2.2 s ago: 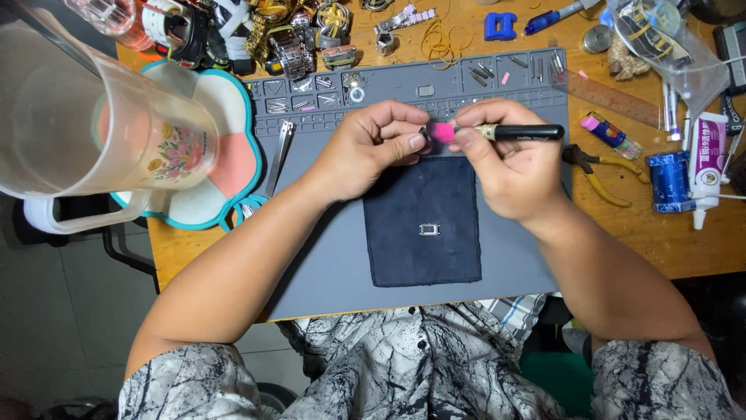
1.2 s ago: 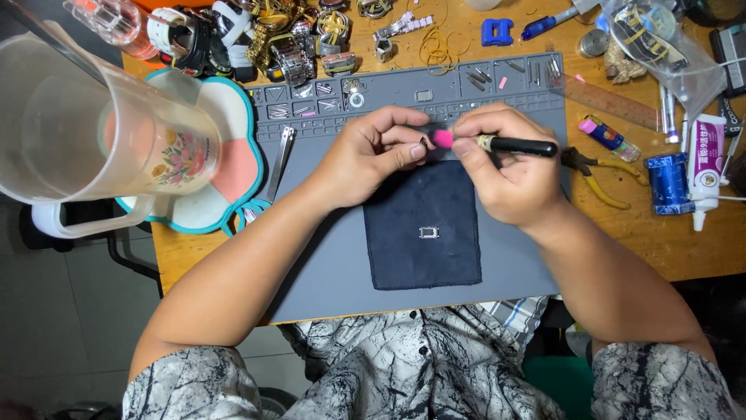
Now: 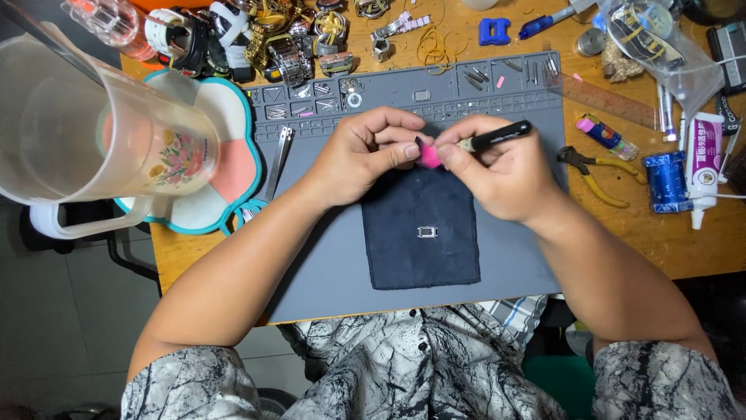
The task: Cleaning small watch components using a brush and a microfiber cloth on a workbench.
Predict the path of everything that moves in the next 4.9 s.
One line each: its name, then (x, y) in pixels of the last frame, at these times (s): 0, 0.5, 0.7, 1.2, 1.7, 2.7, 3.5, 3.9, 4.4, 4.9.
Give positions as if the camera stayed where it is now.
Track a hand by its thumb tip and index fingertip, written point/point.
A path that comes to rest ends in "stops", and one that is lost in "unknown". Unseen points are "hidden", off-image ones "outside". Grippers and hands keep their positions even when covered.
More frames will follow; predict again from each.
black-handled brush with pink bristles: (474, 144) (477, 149) (486, 146) (452, 145) (448, 154) (475, 155) (527, 136) (515, 145) (506, 141) (454, 146)
rectangular silver watch case: (427, 232) (427, 232) (427, 232) (427, 232) (427, 232) (427, 232) (427, 232) (420, 193) (411, 142) (411, 139)
small watch movement with pale pink dial: (418, 142) (417, 139) (417, 139) hidden hidden (416, 127) hidden hidden (413, 207) (413, 207)
left hand: (417, 150)/(423, 123) (417, 149)/(420, 106) (416, 147)/(419, 106) (423, 154)/(428, 109) (423, 163)/(431, 122) (409, 140)/(418, 107) (418, 210)/(427, 209) (409, 230)/(417, 229) (404, 152)/(408, 143) (406, 148)/(413, 132)
right hand: (439, 144)/(438, 143) (448, 143)/(441, 140) (458, 139)/(445, 136) (423, 158)/(424, 142) (430, 160)/(421, 156) (456, 150)/(451, 134) (521, 131)/(504, 112) (501, 143)/(493, 118) (485, 133)/(477, 123) (426, 145)/(426, 136)

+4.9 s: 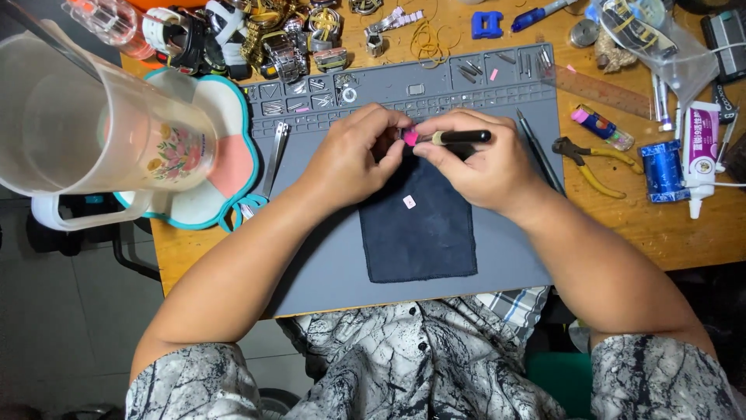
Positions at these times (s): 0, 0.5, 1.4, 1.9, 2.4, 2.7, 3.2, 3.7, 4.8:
black-handled brush with pink bristles: (446, 138) (458, 137) (449, 140) (429, 209) (422, 216) (442, 197) (475, 214) (486, 203) (460, 188)
rectangular silver watch case: (404, 133) hidden hidden (393, 179) (396, 154) (399, 135) (407, 143) (414, 150) (426, 139)
small watch movement with pale pink dial: (409, 202) (409, 202) (409, 202) (409, 202) (410, 206) (408, 189) (427, 160) (427, 163) (429, 137)
left hand: (401, 142)/(407, 126) (403, 143)/(409, 130) (405, 145)/(410, 134) (378, 183)/(395, 180) (389, 159)/(400, 152) (392, 138)/(404, 126) (399, 148)/(417, 132) (404, 155)/(422, 139) (413, 152)/(419, 139)
right hand: (419, 137)/(419, 128) (429, 134)/(431, 126) (419, 145)/(426, 139) (435, 214)/(407, 192) (433, 214)/(413, 199) (413, 194)/(417, 189) (428, 168)/(434, 171) (415, 177)/(437, 169) (426, 147)/(436, 146)

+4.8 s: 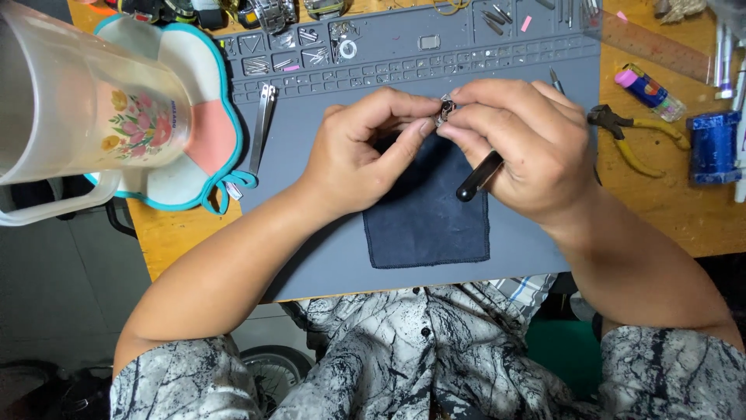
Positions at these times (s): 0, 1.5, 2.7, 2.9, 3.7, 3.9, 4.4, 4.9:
black-handled brush with pink bristles: (483, 174) (471, 165) (477, 137) (475, 139) (469, 133) (497, 121) (537, 121) (548, 111)
rectangular silver watch case: (444, 112) (433, 115) (433, 123) (434, 139) (426, 165) (426, 227) stops
left hand: (426, 128)/(434, 111) (425, 125)/(435, 103) (422, 125)/(429, 110) (426, 140)/(428, 125) (422, 171)/(430, 162) (418, 144)/(426, 125) (429, 54)/(432, 45) (418, 57)/(431, 43)
right hand: (443, 121)/(455, 120) (462, 111)/(440, 113) (442, 131)/(444, 111) (438, 153)/(443, 117) (466, 147)/(484, 134) (481, 137)/(513, 129) (498, 123)/(528, 105) (464, 150)/(491, 131)

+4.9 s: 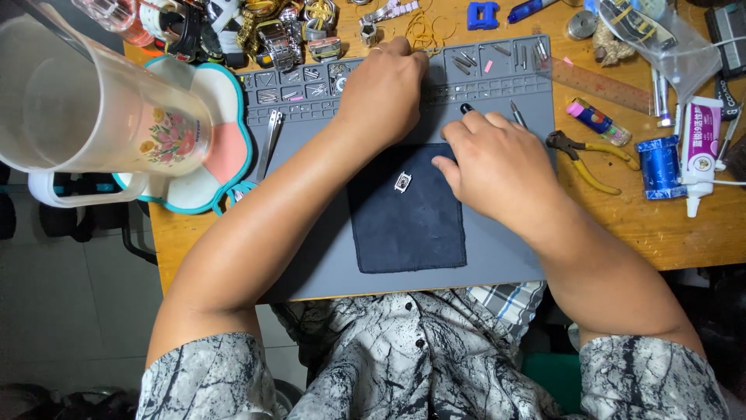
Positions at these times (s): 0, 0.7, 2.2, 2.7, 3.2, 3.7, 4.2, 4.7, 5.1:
black-handled brush with pink bristles: (466, 110) (477, 123) stops
left hand: (400, 88)/(411, 78) (413, 191)/(418, 197) (396, 178)/(398, 169) (386, 166)/(400, 164) (382, 165)/(391, 164) (382, 168)/(390, 163) (386, 172)/(387, 167) (387, 167)/(391, 162) (387, 167)/(391, 160)
right hand: (439, 163)/(460, 146) (445, 156)/(453, 158) (440, 160)/(403, 148) (414, 167)/(411, 160) (412, 165)/(408, 171) (406, 167)/(407, 178) (410, 164)/(406, 169) stops

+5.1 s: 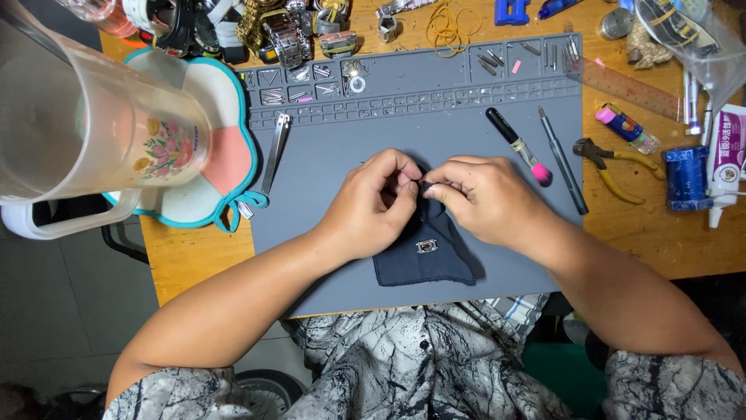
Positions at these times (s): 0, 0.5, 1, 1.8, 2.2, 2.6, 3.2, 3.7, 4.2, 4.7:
dark navy microfiber cloth: (424, 231) (428, 231) (429, 232) (430, 229) (435, 227) (435, 227) (425, 224) (425, 219) (434, 217) (428, 212)
left hand: (411, 185)/(415, 177) (413, 187)/(415, 180) (413, 186)/(415, 181) (413, 185)/(415, 180) (416, 185)/(411, 190) (418, 184)/(408, 191) (412, 176)/(405, 202) (417, 186)/(415, 179) (420, 186)/(417, 188) (425, 188)/(419, 190)
right hand: (435, 183)/(425, 184) (437, 186)/(429, 183) (435, 188)/(429, 186) (441, 181)/(426, 178) (439, 182)/(426, 181) (440, 181)/(423, 180) (443, 178)/(431, 170) (441, 166)/(434, 155) (487, 143)/(463, 121) (448, 180)/(435, 173)

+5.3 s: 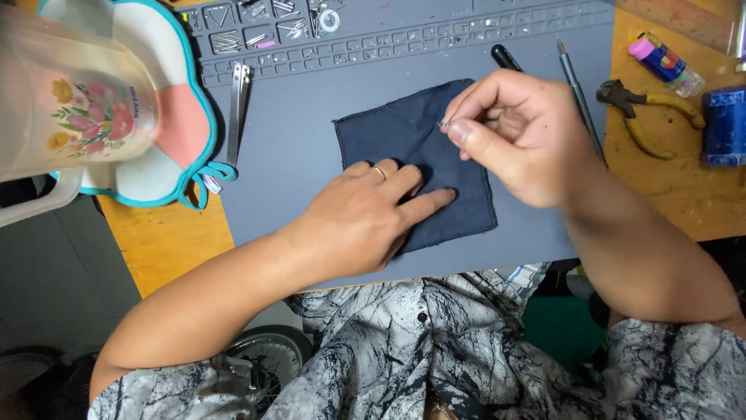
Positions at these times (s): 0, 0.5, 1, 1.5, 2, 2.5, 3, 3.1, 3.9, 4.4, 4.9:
rectangular silver watch case: (420, 208) (419, 205) (411, 124) (410, 128) (411, 129) (411, 133) (411, 127) stops
small steel watch case back: (444, 126) (442, 123) (428, 135) (417, 124) (411, 126) (410, 132) (414, 125) stops
left hand: (408, 225)/(450, 192) (418, 215)/(418, 210) (413, 138)/(420, 115) (407, 134)/(422, 109) (403, 126)/(418, 101) (402, 135)/(417, 106) (406, 140)/(415, 103) stops
right hand: (453, 129)/(457, 129) (449, 131)/(447, 112) (433, 137)/(433, 126) (420, 126)/(416, 123) (415, 130)/(414, 127) (414, 132)/(410, 129) (416, 135)/(411, 128) (417, 133)/(409, 127) (424, 129)/(421, 122) (424, 129)/(421, 126) (423, 129)/(420, 130)

